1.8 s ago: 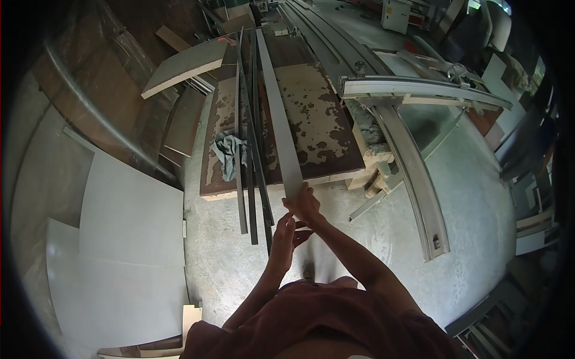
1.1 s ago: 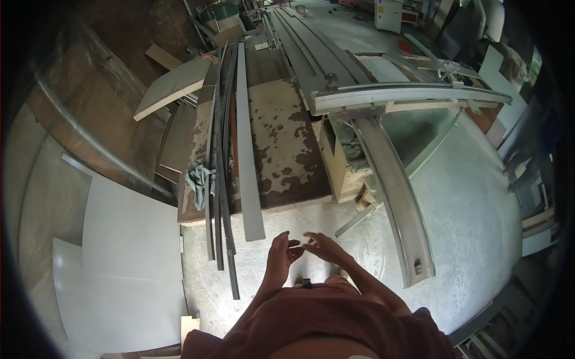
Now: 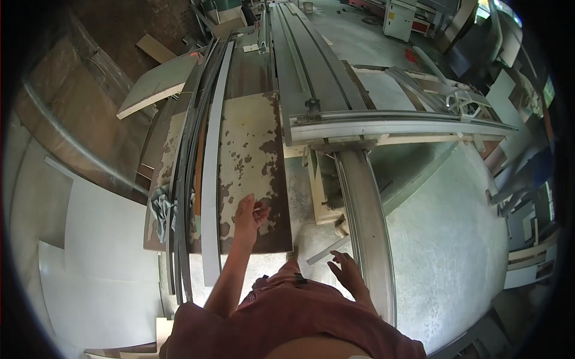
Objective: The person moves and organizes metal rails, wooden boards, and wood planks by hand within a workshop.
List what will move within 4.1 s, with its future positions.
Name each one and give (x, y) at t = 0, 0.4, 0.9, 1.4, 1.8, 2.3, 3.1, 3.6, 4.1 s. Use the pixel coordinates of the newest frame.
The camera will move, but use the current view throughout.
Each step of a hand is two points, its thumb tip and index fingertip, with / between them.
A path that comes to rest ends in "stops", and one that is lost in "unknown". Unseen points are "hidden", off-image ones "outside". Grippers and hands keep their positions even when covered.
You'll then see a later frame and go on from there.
long thin green and brown wood strip: (296, 50) (296, 50) (293, 59) (286, 60) (266, 63) (275, 76) (303, 147) (285, 202) (188, 293)
left hand: (250, 197)/(255, 197) (255, 121)/(256, 126) (300, 86)/(292, 87) (296, 92)/(290, 84) (283, 118)/(273, 106) (283, 158)/(272, 140) (283, 234)/(270, 212) (276, 263)/(267, 242) (251, 345)/(236, 321)
right hand: (330, 264)/(333, 253) (321, 239)/(325, 229) (325, 247)/(330, 242) (319, 259)/(325, 257) (335, 259)/(341, 254) (336, 281)/(341, 275) (334, 322)/(336, 313) (316, 328)/(318, 319) (248, 320)/(259, 307)

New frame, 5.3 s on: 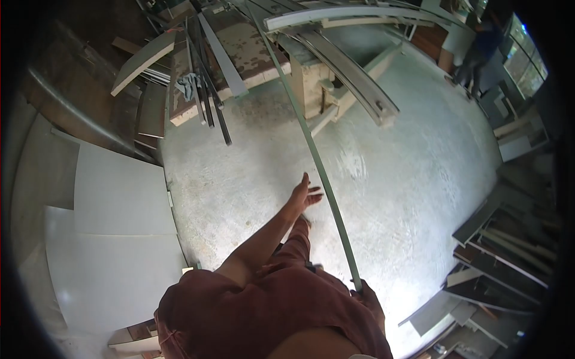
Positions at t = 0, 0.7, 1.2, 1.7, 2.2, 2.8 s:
long thin green and brown wood strip: (311, 144) (318, 182) (310, 187) (314, 185) (307, 192) (299, 186)
left hand: (304, 173)/(309, 182) (324, 198)/(333, 203) (329, 223)/(335, 231) (311, 185)/(319, 191) (305, 211)/(314, 213) (304, 203)/(308, 199)
right hand: (352, 293)/(354, 283) outside/(365, 352) outside/(373, 357) outside outside (354, 358)/(355, 353)

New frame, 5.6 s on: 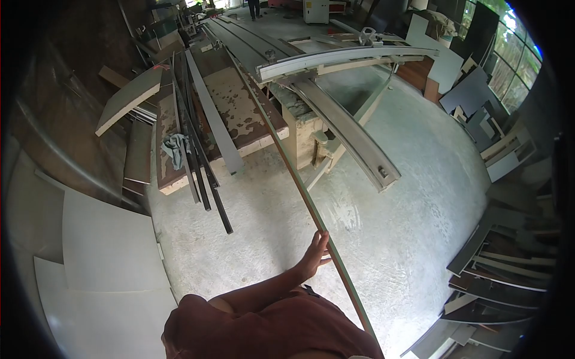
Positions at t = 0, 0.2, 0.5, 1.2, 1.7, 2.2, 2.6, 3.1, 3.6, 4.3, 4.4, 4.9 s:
long thin green and brown wood strip: hidden (307, 195) (306, 196) (289, 181) (286, 176) (299, 169) (300, 168) (300, 171) (296, 170) (300, 165) (300, 165) (298, 150)

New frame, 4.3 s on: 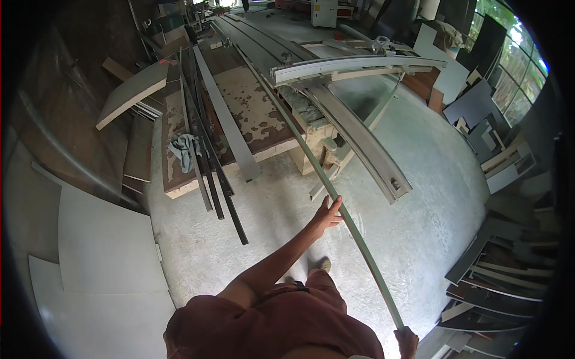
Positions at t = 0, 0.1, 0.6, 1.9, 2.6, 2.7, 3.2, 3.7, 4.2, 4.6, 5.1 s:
long thin green and brown wood strip: (323, 177) (323, 176) (321, 160) (326, 126) (325, 127) (325, 129) (323, 124) (323, 118) (318, 114) (316, 110) (313, 105)
left hand: (340, 198)/(328, 198) (342, 197)/(330, 198) (334, 177)/(317, 182) (371, 195)/(368, 201) (368, 191)/(365, 197) (365, 187)/(363, 193) (353, 174)/(352, 180) (360, 174)/(339, 160) (361, 174)/(341, 158) (358, 165)/(336, 150) (356, 157)/(333, 143)
right hand: (398, 332)/(399, 333) (399, 331)/(400, 331) (392, 306)/(397, 306) (380, 230)/(383, 234) (390, 237)/(389, 231) (397, 245)/(395, 239) (389, 235)/(388, 236) (382, 230)/(382, 230) (366, 215)/(368, 219) (365, 211)/(367, 215) (364, 203)/(364, 208)

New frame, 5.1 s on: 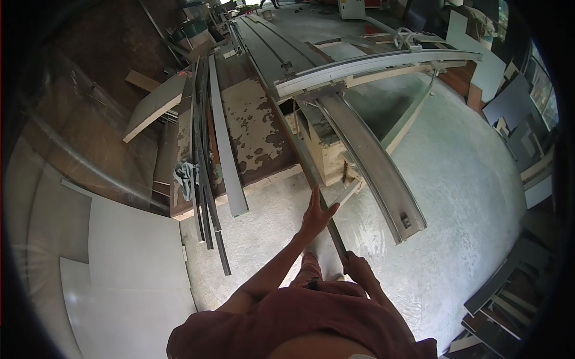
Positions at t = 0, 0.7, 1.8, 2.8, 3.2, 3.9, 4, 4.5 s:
long thin green and brown wood strip: (291, 141) (289, 139) (288, 141) (286, 140) (289, 136) (289, 122) stops
right hand: (343, 257)/(347, 260) (343, 256)/(347, 260) (344, 256)/(346, 261) (342, 256)/(346, 261) (343, 251)/(346, 255) (337, 237)/(340, 242) stops

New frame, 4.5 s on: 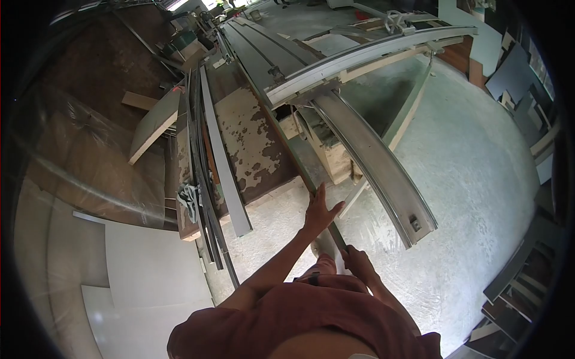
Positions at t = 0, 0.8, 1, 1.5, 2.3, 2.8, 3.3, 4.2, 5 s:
long thin green and brown wood strip: (279, 135) (274, 140) (278, 140) (278, 137) (275, 134) (274, 128) (268, 120) (256, 109) (247, 100)
left hand: (344, 204)/(322, 183) (355, 215)/(337, 190) (332, 202)/(312, 180) (328, 200)/(310, 179) (315, 193)/(302, 171) (310, 184)/(297, 163) (304, 174)/(291, 154) (291, 150)/(278, 134) (282, 137)/(270, 124)
right hand: (344, 252)/(347, 256) (329, 254)/(326, 261) (337, 250)/(335, 259) (336, 254)/(341, 239) (324, 244)/(328, 225) (317, 233)/(323, 214) (310, 221)/(316, 204) (298, 191)/(301, 173) (287, 173)/(289, 158)

